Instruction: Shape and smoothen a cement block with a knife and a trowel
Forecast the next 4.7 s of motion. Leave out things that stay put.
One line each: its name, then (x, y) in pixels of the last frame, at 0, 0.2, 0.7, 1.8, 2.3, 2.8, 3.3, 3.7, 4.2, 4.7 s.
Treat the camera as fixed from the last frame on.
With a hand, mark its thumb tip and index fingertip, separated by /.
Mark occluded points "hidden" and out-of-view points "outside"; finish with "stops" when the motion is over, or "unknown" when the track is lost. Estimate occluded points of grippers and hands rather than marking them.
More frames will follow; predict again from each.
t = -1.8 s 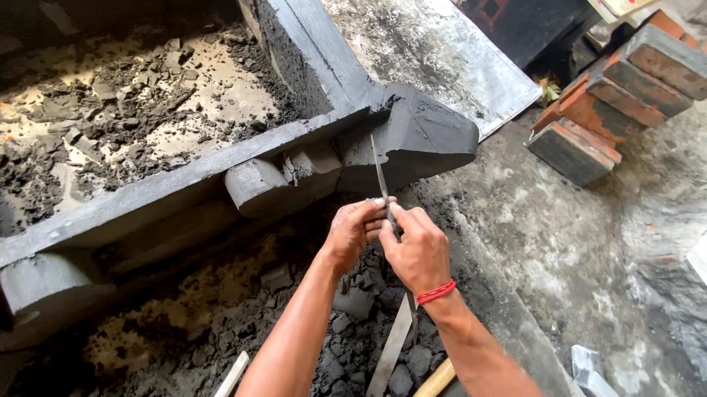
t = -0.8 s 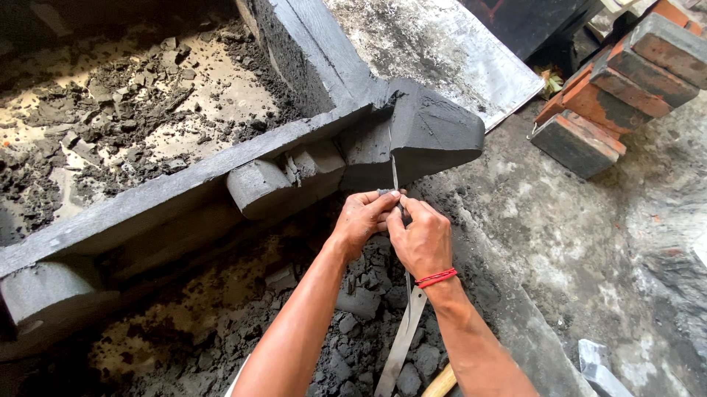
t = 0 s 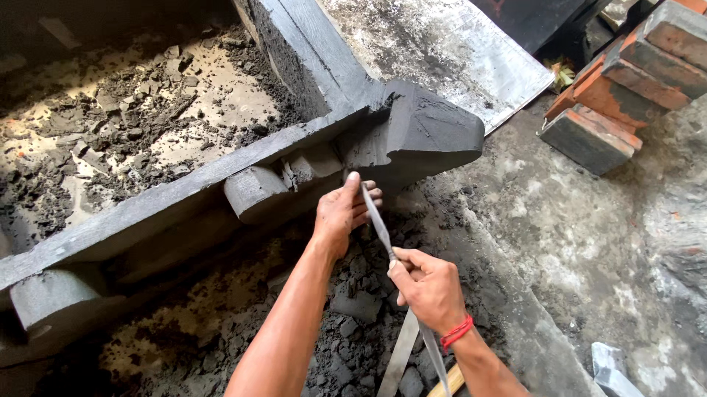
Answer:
double-ended metal carving knife: (404, 281) (401, 231) (391, 220) (406, 250) (392, 218) (392, 223) (394, 213) (397, 222) (394, 213) (400, 235)
left hand: (365, 176)/(380, 187) (387, 187)/(391, 195) (390, 183)/(390, 195) (379, 183)/(385, 193) (386, 183)/(386, 190) (380, 173)/(382, 181) (388, 180)/(388, 187) (376, 173)/(385, 181) (384, 175)/(389, 180) (372, 178)/(382, 182)
right hand: (393, 260)/(389, 246) (393, 225)/(391, 209) (386, 201)/(382, 192) (394, 244)/(390, 232) (389, 200)/(385, 191) (388, 214)/(382, 203) (390, 204)/(392, 187) (390, 211)/(388, 197) (388, 207)/(390, 191) (390, 223)/(387, 209)

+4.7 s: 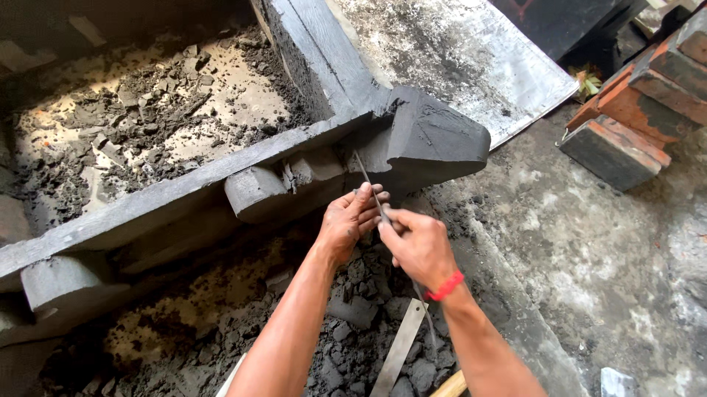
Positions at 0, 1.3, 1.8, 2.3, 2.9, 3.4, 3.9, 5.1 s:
double-ended metal carving knife: (395, 243) (385, 229) (419, 282) (385, 225) (401, 240) (387, 228) (393, 227) (378, 237)
left hand: (371, 183)/(382, 188) (377, 188)/(379, 201) (361, 185)/(369, 194) (377, 185)/(378, 189) (374, 181)/(379, 189) (371, 183)/(373, 188) (376, 184)/(377, 187) (356, 193)/(361, 190)
right hand: (384, 230)/(383, 215) (378, 207)/(374, 196) (402, 255)/(392, 240) (379, 205)/(375, 195) (397, 222)/(389, 210) (380, 211)/(372, 199) (387, 209)/(380, 197) (366, 218)/(363, 205)

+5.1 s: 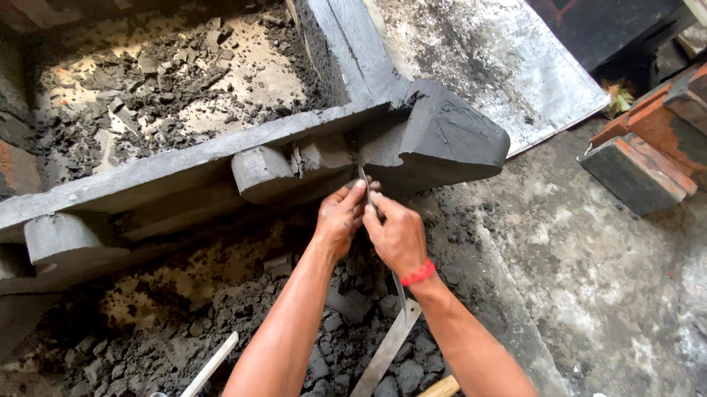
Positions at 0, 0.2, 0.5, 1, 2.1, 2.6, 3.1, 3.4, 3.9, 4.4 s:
double-ended metal carving knife: (381, 232) (406, 277) (400, 234) (405, 244) (386, 228) (382, 223) (417, 289) (383, 234) (378, 227) (393, 280)
left hand: (364, 184)/(370, 182) (366, 190)/(375, 191) (388, 185)/(390, 188) (379, 182)/(382, 185) (374, 187)/(377, 190) (370, 184)/(373, 185) (361, 192)/(375, 197) (376, 195)/(377, 189) (370, 185)/(368, 180) (374, 188)/(379, 197)
right hand: (370, 211)/(370, 197) (392, 255)/(391, 238) (397, 213)/(390, 201) (394, 220)/(388, 206) (377, 206)/(371, 196) (372, 206)/(369, 196) (397, 274)/(398, 254) (377, 221)/(372, 209) (368, 202)/(361, 193) (383, 259)/(378, 245)

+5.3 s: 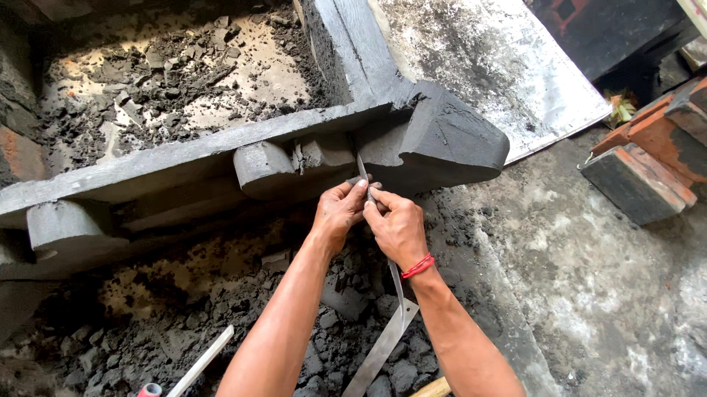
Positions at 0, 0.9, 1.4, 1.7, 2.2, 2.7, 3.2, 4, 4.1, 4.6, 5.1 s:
double-ended metal carving knife: (381, 226) (383, 234) (378, 227) (395, 252) (379, 231) (380, 223) (417, 313) (364, 279) (365, 264) (355, 238) (354, 236)
left hand: (367, 181)/(371, 179) (375, 186)/(378, 185) (365, 180)/(371, 176) (365, 179)/(375, 180) (367, 184)/(372, 182) (370, 176)/(377, 174) (356, 197)/(373, 209) (324, 199)/(327, 203) (335, 202)/(330, 194) (337, 198)/(335, 186) (337, 198)/(334, 187)
right hand: (368, 205)/(369, 191) (376, 217)/(375, 202) (368, 205)/(367, 193) (380, 234)/(377, 218) (368, 212)/(369, 200) (370, 202)/(372, 191) (406, 300)/(405, 283) (356, 260)/(349, 244) (358, 246)/(351, 231) (347, 215)/(342, 203) (344, 215)/(340, 203)

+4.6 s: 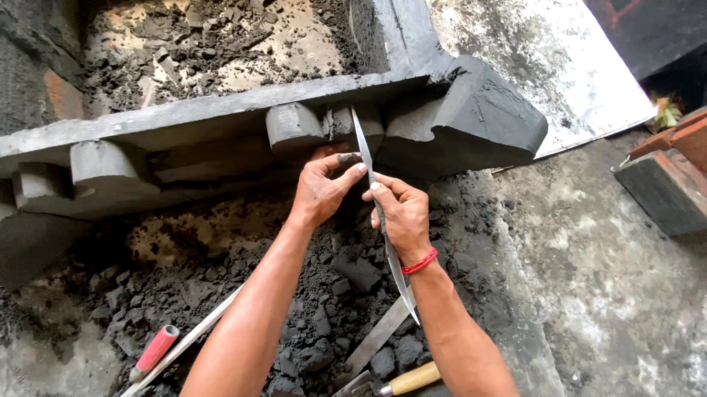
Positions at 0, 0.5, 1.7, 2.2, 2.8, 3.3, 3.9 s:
double-ended metal carving knife: (379, 210) (378, 208) (366, 211) (359, 209) (354, 223) (342, 209) (341, 219)
left hand: (365, 168)/(364, 156) (365, 168)/(363, 157) (347, 168)/(348, 159) (341, 168)/(343, 169) (344, 182)/(343, 181) (341, 176)/(337, 172) (331, 173)/(338, 176)
right hand: (374, 185)/(370, 174) (371, 185)/(368, 173) (350, 184)/(349, 171) (342, 183)/(341, 172) (353, 213)/(340, 202) (339, 188)/(328, 178) (326, 190)/(325, 177)

